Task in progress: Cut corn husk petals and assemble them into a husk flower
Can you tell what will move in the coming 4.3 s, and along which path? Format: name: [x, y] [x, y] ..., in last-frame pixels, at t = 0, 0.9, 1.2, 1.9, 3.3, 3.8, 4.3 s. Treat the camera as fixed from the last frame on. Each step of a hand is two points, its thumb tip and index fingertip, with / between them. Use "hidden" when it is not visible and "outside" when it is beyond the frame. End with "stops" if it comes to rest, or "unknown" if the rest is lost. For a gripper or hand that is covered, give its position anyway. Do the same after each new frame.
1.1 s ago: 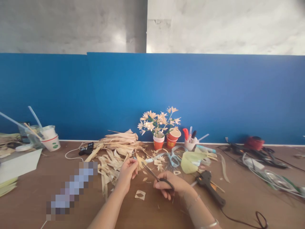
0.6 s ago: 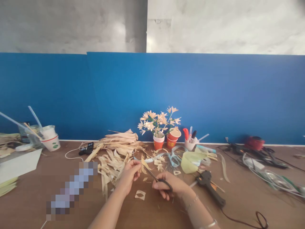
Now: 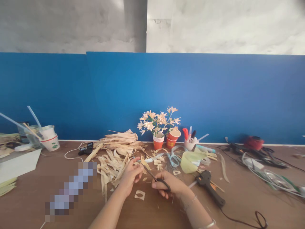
black-handled scissors: [155, 178] [166, 182] [169, 182] [166, 175] [160, 168] [160, 168] [157, 170]
left hand: [144, 166]/[140, 158] [145, 174]/[144, 170] [140, 168]/[140, 166] [140, 162]/[143, 163] [152, 168]/[149, 169] [151, 165]/[147, 160] [150, 168]/[150, 170]
right hand: [151, 186]/[153, 189] [163, 190]/[170, 193] [166, 189]/[173, 191] [157, 173]/[160, 176] [153, 169]/[155, 161] [151, 169]/[154, 161] [151, 170]/[153, 162]

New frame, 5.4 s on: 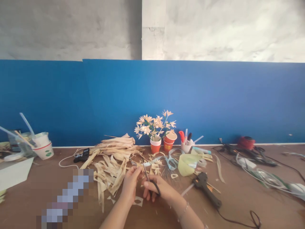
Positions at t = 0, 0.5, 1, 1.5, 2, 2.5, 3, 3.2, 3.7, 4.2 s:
black-handled scissors: [149, 179] [149, 178] [149, 178] [150, 178] [152, 182] [154, 185] [155, 180] [155, 180] [153, 181] [152, 180]
left hand: [142, 166]/[142, 171] [144, 168]/[143, 174] [143, 168]/[143, 174] [144, 169]/[142, 175] [145, 174]/[142, 178] [145, 175]/[141, 180] [146, 173]/[143, 177] [145, 172]/[143, 176] [144, 169]/[142, 174] [143, 169]/[141, 173]
right hand: [143, 183]/[143, 185] [144, 182]/[144, 184] [144, 181]/[145, 184] [145, 183]/[148, 187] [147, 189]/[150, 193] [149, 192]/[152, 195] [149, 187]/[151, 189] [149, 187]/[151, 189] [148, 188]/[149, 189] [148, 187]/[148, 187]

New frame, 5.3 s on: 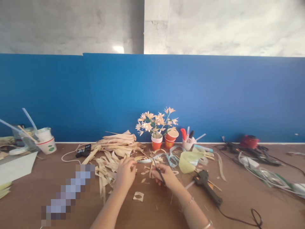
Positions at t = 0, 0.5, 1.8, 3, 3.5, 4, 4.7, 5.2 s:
black-handled scissors: [157, 169] [157, 169] [159, 167] [159, 165] [161, 164] [160, 165] [151, 172] [151, 172]
left hand: [133, 167]/[137, 163] [131, 173]/[135, 171] [130, 169]/[133, 170] [148, 168]/[146, 171] [149, 167]/[146, 172] [152, 169]/[149, 173] [151, 170]/[153, 168] [152, 172]/[153, 175]
right hand: [150, 172]/[153, 172] [150, 173]/[152, 173] [160, 172]/[157, 166] [151, 168]/[153, 164] [153, 166]/[155, 161] [151, 168]/[153, 163] [156, 178]/[148, 167] [155, 178]/[148, 168]

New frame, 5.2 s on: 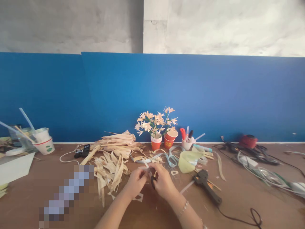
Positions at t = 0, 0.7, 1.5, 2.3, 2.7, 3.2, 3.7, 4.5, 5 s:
black-handled scissors: [151, 172] [160, 168] [153, 170] [152, 167] [157, 169] [159, 165] [149, 173] stops
wide corn husk piece: [146, 172] [147, 169] [149, 169] [148, 169] [149, 168] [149, 168] [141, 162] stops
left hand: [151, 172]/[153, 175] [149, 168]/[144, 175] [151, 171]/[150, 174] [150, 169]/[150, 176] [151, 170]/[148, 175] [151, 169]/[147, 175] [141, 162]/[140, 166] stops
right hand: [155, 178]/[147, 168] [156, 168]/[157, 161] [150, 173]/[149, 167] [154, 176]/[150, 165] [151, 171]/[152, 164] [151, 168]/[153, 164] [143, 174]/[142, 176] stops

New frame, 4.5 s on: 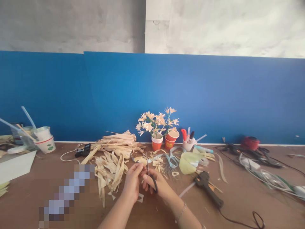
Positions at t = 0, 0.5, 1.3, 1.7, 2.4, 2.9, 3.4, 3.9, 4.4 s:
black-handled scissors: [149, 174] [149, 173] [150, 176] [152, 177] [153, 179] [154, 179] [153, 179] stops
right hand: [143, 176]/[143, 177] [143, 176]/[144, 178] [144, 178]/[146, 182] [145, 181]/[149, 184] [147, 185]/[151, 188] [148, 185]/[151, 187] [147, 186]/[149, 186] [145, 186]/[149, 184] [144, 185]/[149, 184]

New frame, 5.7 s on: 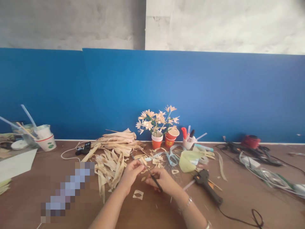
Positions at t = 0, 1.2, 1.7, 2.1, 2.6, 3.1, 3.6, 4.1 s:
left hand: [145, 165]/[143, 168] [144, 165]/[143, 168] [144, 165]/[143, 167] [144, 164]/[142, 167] [146, 164]/[144, 168] [146, 165]/[144, 168] [145, 164]/[143, 167] [139, 161]/[135, 162]
right hand: [143, 182]/[149, 181] [146, 183]/[150, 183] [146, 183]/[150, 183] [145, 182]/[149, 181] [142, 181]/[147, 180] [142, 180]/[147, 180] [141, 181]/[147, 180] [151, 182]/[149, 184]

